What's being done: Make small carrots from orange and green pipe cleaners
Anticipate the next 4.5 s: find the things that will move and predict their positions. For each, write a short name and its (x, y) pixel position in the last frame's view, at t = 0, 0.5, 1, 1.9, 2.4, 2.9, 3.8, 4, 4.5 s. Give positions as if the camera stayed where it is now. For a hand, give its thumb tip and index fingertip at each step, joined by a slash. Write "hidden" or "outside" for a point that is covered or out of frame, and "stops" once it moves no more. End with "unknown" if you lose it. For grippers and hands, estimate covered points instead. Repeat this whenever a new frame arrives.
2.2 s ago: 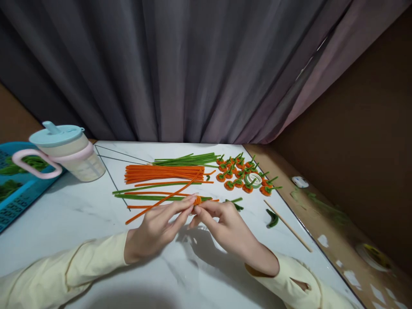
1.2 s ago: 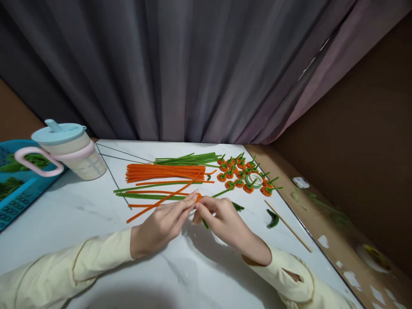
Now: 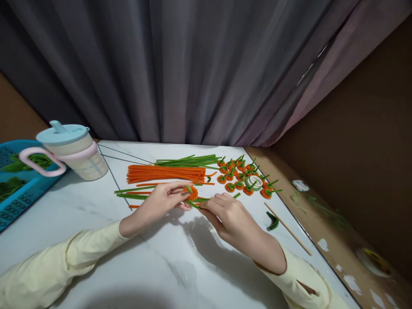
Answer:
orange pipe cleaner carrot with long green stem: (192, 195) (194, 203) (197, 212) (198, 201) (198, 199) (199, 203) (196, 201) (195, 204) (197, 201)
left hand: (193, 191)/(196, 185) (195, 204)/(202, 199) (196, 214)/(202, 208) (187, 212)/(202, 200) (183, 210)/(203, 196) (185, 215)/(205, 200) (192, 206)/(198, 211) (193, 203)/(200, 208) (198, 198)/(203, 194)
right hand: (203, 209)/(202, 214) (213, 197)/(206, 206) (207, 193)/(203, 201) (193, 203)/(202, 218) (200, 203)/(204, 215) (204, 211)/(197, 214) (203, 208)/(196, 212) (204, 212)/(196, 217) (201, 202)/(204, 209)

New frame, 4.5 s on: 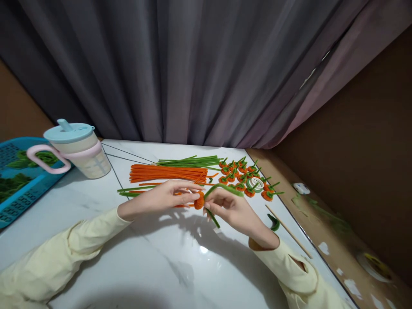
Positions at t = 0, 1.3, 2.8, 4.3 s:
orange pipe cleaner carrot with long green stem: (200, 201) (200, 210) (200, 213) (200, 229)
left hand: (201, 199)/(206, 195) (199, 211)/(196, 206) (196, 212)/(199, 209) (205, 221)/(209, 224)
right hand: (205, 203)/(207, 209) (208, 212)/(201, 213) (218, 217)/(209, 213) (208, 226)/(202, 230)

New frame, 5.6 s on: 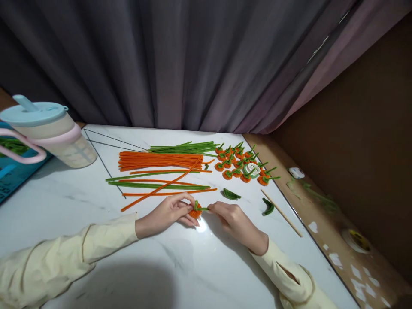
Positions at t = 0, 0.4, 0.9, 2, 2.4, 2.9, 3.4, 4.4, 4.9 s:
orange pipe cleaner carrot with long green stem: (196, 210) (196, 207) (196, 211) (194, 213) (197, 215) (197, 216) (196, 223) stops
left hand: (198, 205)/(195, 206) (197, 202)/(194, 203) (198, 209)/(195, 205) (197, 210)/(201, 208) (200, 210)/(203, 209) (199, 215)/(201, 209) (202, 215)/(193, 217) stops
right hand: (218, 210)/(207, 213) (236, 218)/(213, 214) (218, 218)/(208, 215) (218, 208)/(211, 204) (201, 213)/(200, 228) (202, 214)/(195, 220) (198, 221)/(198, 225) (202, 222)/(200, 223) (200, 218)/(200, 221)

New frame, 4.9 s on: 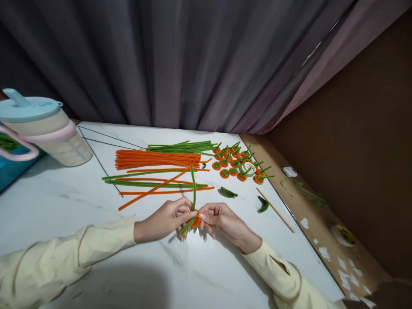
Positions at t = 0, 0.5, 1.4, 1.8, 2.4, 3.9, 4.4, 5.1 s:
orange pipe cleaner carrot with long green stem: (195, 221) (194, 218) (195, 218) (195, 217) (195, 219) (193, 207) (196, 212) (195, 221)
left hand: (198, 212)/(190, 216) (198, 210)/(190, 214) (198, 208)/(190, 212) (197, 209)/(189, 212) (198, 209)/(190, 213) (196, 205)/(196, 205) (185, 217)/(202, 210) (193, 225)/(200, 225)
right hand: (198, 215)/(199, 218) (200, 213)/(199, 219) (198, 211)/(197, 217) (199, 211)/(195, 217) (198, 214)/(197, 217) (196, 213)/(196, 209) (205, 219)/(198, 213) (204, 226)/(196, 219)

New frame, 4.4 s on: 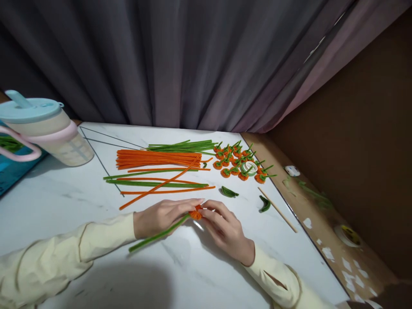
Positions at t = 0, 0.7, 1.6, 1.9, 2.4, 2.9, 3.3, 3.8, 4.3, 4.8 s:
orange pipe cleaner carrot with long green stem: (196, 212) (195, 221) (206, 181) (209, 147) (208, 154) (207, 155) (207, 157) (207, 163) (209, 166) (209, 176)
left hand: (185, 217)/(202, 210) (192, 225)/(200, 225) (200, 183)/(206, 179) (209, 145)/(210, 146) (199, 154)/(204, 152) (204, 152)/(201, 154) (206, 152)/(200, 155) (209, 154)/(201, 159) (214, 159)/(200, 163) (212, 167)/(198, 170)
right hand: (206, 218)/(198, 213) (204, 226)/(196, 219) (210, 182)/(210, 178) (218, 144)/(214, 144) (217, 148)/(207, 154) (210, 153)/(208, 153) (218, 148)/(211, 157) (216, 155)/(217, 157) (220, 155)/(217, 166) (216, 165)/(215, 164)

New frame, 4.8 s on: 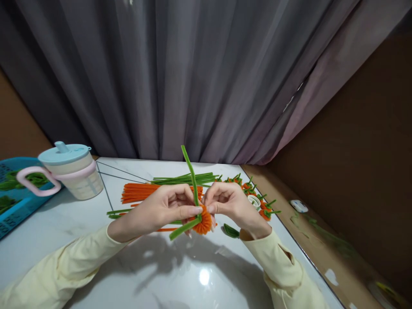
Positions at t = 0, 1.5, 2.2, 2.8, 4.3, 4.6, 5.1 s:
orange pipe cleaner carrot with long green stem: (202, 219) (196, 233) (189, 243) (190, 245) (190, 249) stops
left hand: (204, 211)/(193, 212) (197, 252)/(203, 224) (193, 252)/(197, 242) (193, 255)/(200, 245) (189, 255)/(200, 242) (190, 256)/(198, 244) (191, 257)/(196, 247)
right hand: (206, 209)/(207, 206) (205, 222)/(205, 228) (202, 238)/(197, 244) (202, 240)/(198, 247) (198, 244)/(197, 251) (200, 242)/(198, 244) (200, 245)/(196, 248)

